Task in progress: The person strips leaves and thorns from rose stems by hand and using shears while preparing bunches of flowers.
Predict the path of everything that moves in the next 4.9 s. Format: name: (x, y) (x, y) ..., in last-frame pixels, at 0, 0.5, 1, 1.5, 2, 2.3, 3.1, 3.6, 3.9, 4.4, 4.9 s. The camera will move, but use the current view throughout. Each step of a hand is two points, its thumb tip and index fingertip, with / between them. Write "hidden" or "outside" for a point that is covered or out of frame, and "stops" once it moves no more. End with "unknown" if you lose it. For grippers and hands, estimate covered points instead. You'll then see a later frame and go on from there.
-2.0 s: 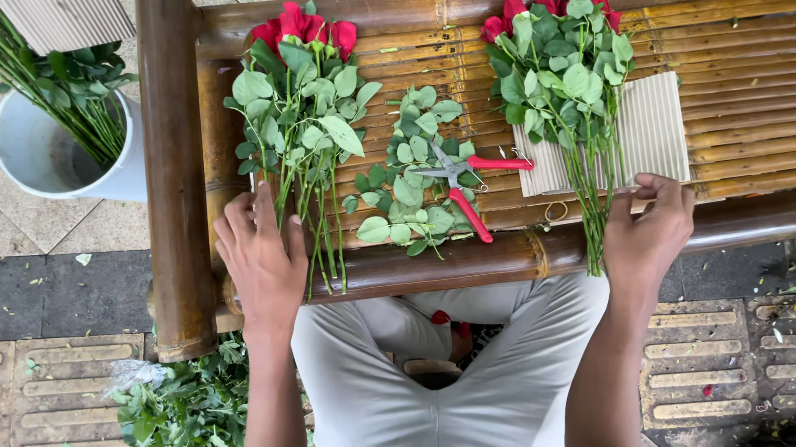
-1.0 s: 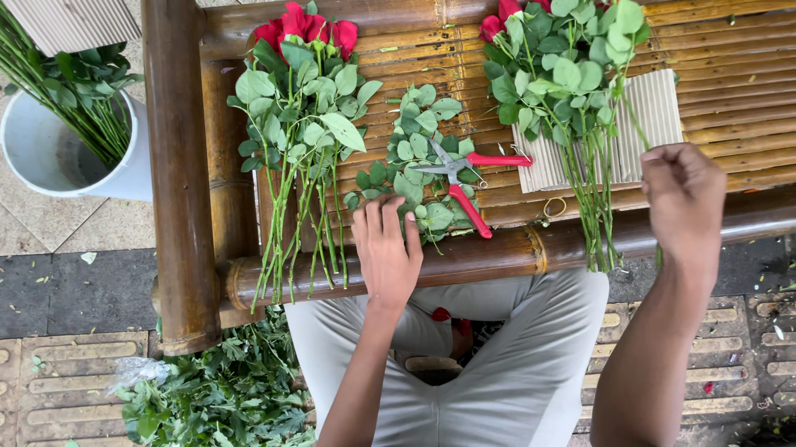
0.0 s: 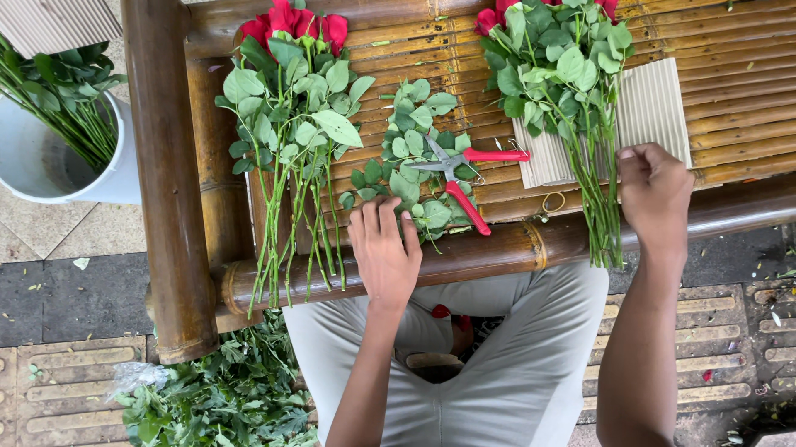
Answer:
long-stemmed red rose: (612, 112) (616, 112) (640, 78) (648, 75) (628, 96) (647, 88) (725, 75) outside (684, 100) (347, 176) (331, 206)
left hand: (401, 215)/(398, 205) (402, 215)/(400, 207) (405, 216)/(403, 209) (404, 217)/(402, 210) (528, 238)/(524, 207) (602, 273)/(616, 229) (569, 246)/(598, 223) (574, 234)/(596, 206) (550, 266)/(601, 217) (401, 229)/(383, 227) (367, 222)/(368, 216)
right hand: (625, 155)/(616, 158) (616, 117)/(615, 117) (640, 105)/(630, 100) (644, 91)/(636, 95) (619, 120)/(621, 116) (638, 109)/(641, 104) (718, 88)/(722, 85) (794, 111)/outside (671, 139)/(668, 129) (406, 233)/(398, 225) (455, 230)/(424, 202)

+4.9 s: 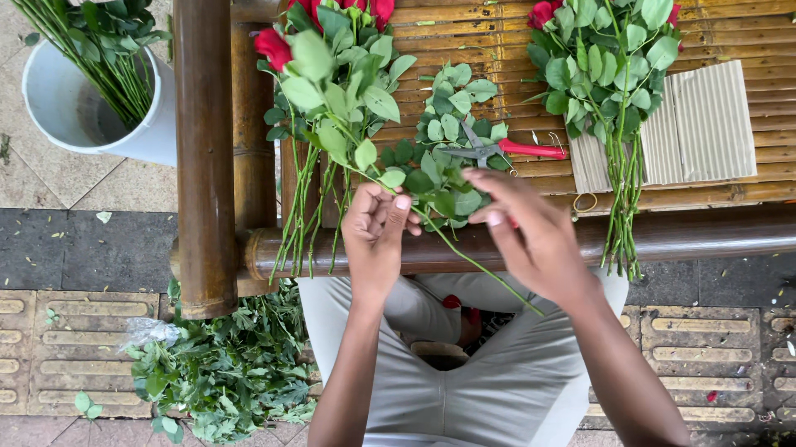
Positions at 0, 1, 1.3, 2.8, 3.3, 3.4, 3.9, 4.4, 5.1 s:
red-handled pruning shears: (488, 153) (488, 153) (482, 158) (490, 259) (480, 262) (484, 261) (529, 259) (521, 263) (524, 221)
long-stemmed red rose: (371, 178) (313, 213) (272, 112) (317, 161) (323, 131) (334, 117) (400, 113) (442, 139) (515, 132)
left hand: (403, 198)/(404, 192) (433, 184)/(452, 189) (430, 175)/(447, 185) (427, 179)/(451, 189) (439, 182)/(455, 201) (441, 185)/(457, 205) (437, 210)/(448, 238) (435, 237)/(450, 250) (454, 248)/(448, 258)
right hand: (497, 212)/(469, 180) (527, 178)/(519, 146) (470, 213)/(521, 144) (480, 275)/(463, 249) (473, 264)/(454, 264) (477, 265)/(458, 267) (514, 272)/(496, 256) (493, 290)/(501, 248) (521, 246)/(553, 196)

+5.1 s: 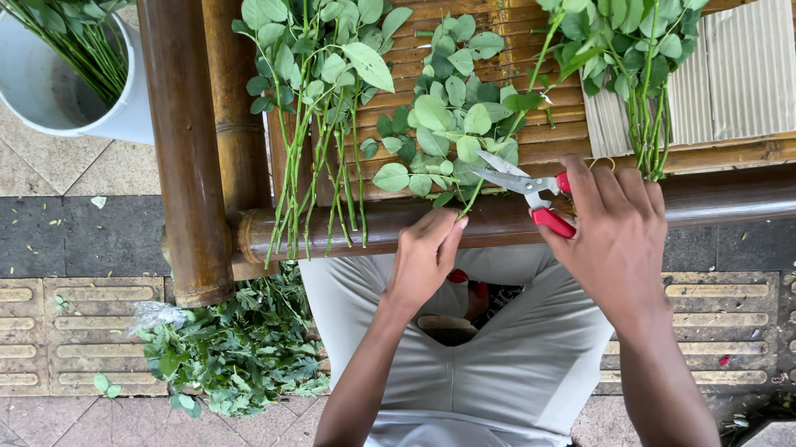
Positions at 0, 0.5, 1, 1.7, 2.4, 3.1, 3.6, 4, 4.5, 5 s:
red-handled pruning shears: (537, 190) (547, 192) (531, 192) (527, 182) (510, 176) (523, 178) (503, 175) (546, 184) (534, 188) (508, 191)
long-stemmed red rose: (529, 89) (525, 88) (495, 76) (512, 80) (531, 84) (531, 90) (532, 91) (541, 116) (546, 133) (522, 131)
left hand: (461, 223)/(455, 233) (455, 224)/(451, 226) (437, 208)/(434, 209) (444, 214)/(439, 206) (413, 207)/(417, 242) (412, 200)/(412, 245) (412, 207)/(406, 248) (416, 214)/(413, 255) (449, 261)/(465, 227) (461, 221)/(469, 231)
right hand: (534, 217)/(571, 162) (533, 210)/(580, 193) (524, 212)/(555, 180) (519, 194)/(552, 166) (509, 187)/(543, 153) (505, 182)/(549, 155) (514, 168)/(530, 148) (511, 185)/(530, 162) (501, 195)/(522, 156) (483, 213)/(503, 168)

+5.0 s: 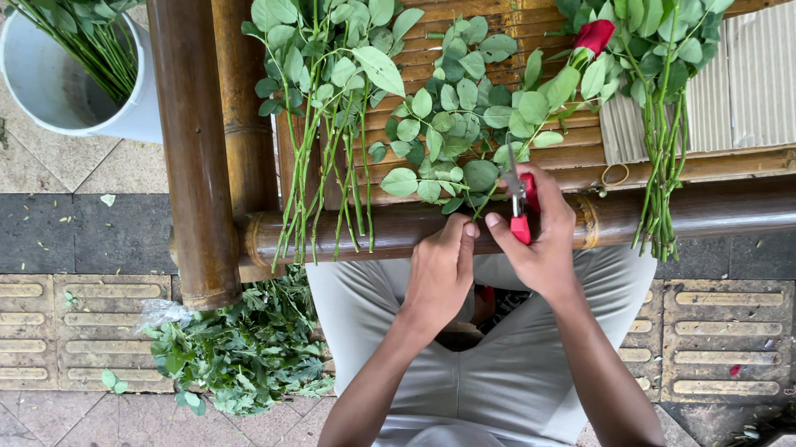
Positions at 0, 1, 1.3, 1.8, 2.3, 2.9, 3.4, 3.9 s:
red-handled pruning shears: (517, 195) (520, 188) (541, 188) (533, 189) (545, 188) (531, 183) (538, 175) (602, 187)
long-stemmed red rose: (532, 134) (507, 118) (511, 112) (537, 118) (536, 114) (521, 118) (510, 117) (488, 113)
left hand: (468, 224)/(476, 235) (454, 193)/(459, 216) (450, 191)/(455, 214) (461, 203)/(465, 222) (455, 199)/(462, 218) (450, 203)/(445, 231) (446, 203)/(441, 229) (456, 210)/(464, 218)
right hand: (491, 217)/(512, 172) (523, 187)/(550, 169) (524, 198)/(558, 180) (527, 200)/(563, 171) (523, 196)/(565, 175) (530, 177)/(564, 156) (556, 169)/(566, 157) (566, 179)/(586, 162)

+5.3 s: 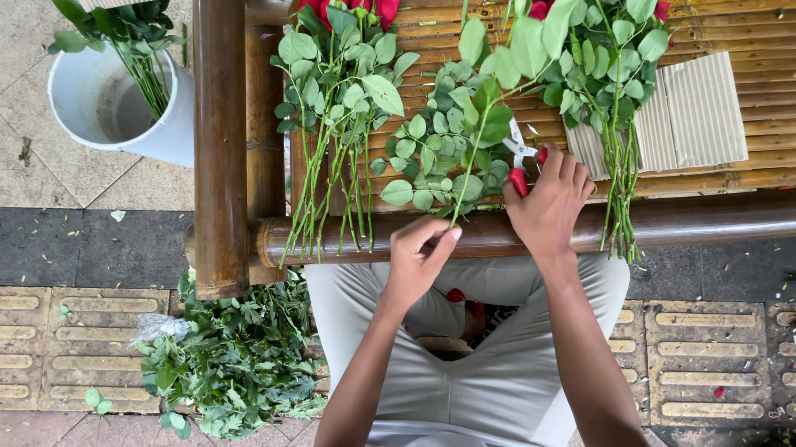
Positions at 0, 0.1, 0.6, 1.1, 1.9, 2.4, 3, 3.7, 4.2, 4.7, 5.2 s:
long-stemmed red rose: (485, 118) (487, 136) (483, 202) (480, 227) (459, 217) (457, 231) (392, 258) (371, 200) (330, 101) (348, 83) (348, 83)
left hand: (452, 228)/(461, 234) (452, 256)/(459, 262) (454, 318)/(463, 326) (431, 269)/(434, 267) (462, 215)/(458, 206) (463, 236)/(459, 232) (367, 255)/(407, 255) (365, 202)/(379, 202) (331, 15)/(330, 23) (400, 73)/(381, 60) (468, 166)/(447, 146)
right hand: (513, 181)/(545, 149) (502, 182)/(537, 146) (493, 202)/(490, 198) (477, 221)/(487, 216) (468, 250)/(480, 233) (560, 178)/(562, 170) (514, 197)/(506, 192) (511, 203)/(500, 195) (472, 203)/(466, 203) (475, 202)/(468, 202) (614, 163)/(630, 154)

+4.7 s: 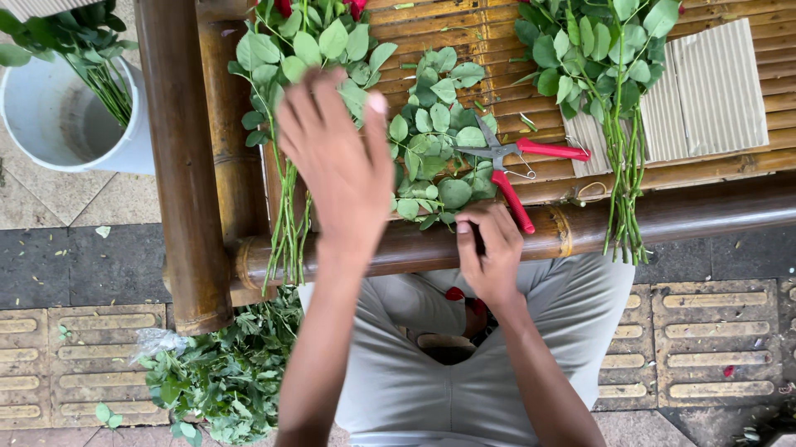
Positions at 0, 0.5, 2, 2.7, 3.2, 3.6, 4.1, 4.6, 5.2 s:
red-handled pruning shears: (502, 156) (502, 156) (502, 164) (530, 158) (540, 282) (483, 285) (478, 284) (571, 222) (568, 172)
long-stemmed red rose: hidden (623, 122) (350, 144) (277, 162) (251, 187) (264, 209) (263, 186) (418, 185) (405, 245)
left hand: (364, 92)/(343, 76) (453, 184)/(430, 160) (427, 220)/(439, 223) (399, 203)/(404, 221) (380, 190)/(383, 205) (381, 211)/(386, 228) (388, 215)/(397, 235) (392, 291)/(404, 312) (383, 343)/(385, 364)
right hand: (463, 221)/(456, 220) (617, 165)/(634, 155) (517, 198)/(537, 164) (513, 196)/(548, 153) (516, 316)/(496, 273) (476, 312)/(455, 280) (466, 293)/(452, 285) (558, 249)/(534, 208) (538, 186)/(559, 183)

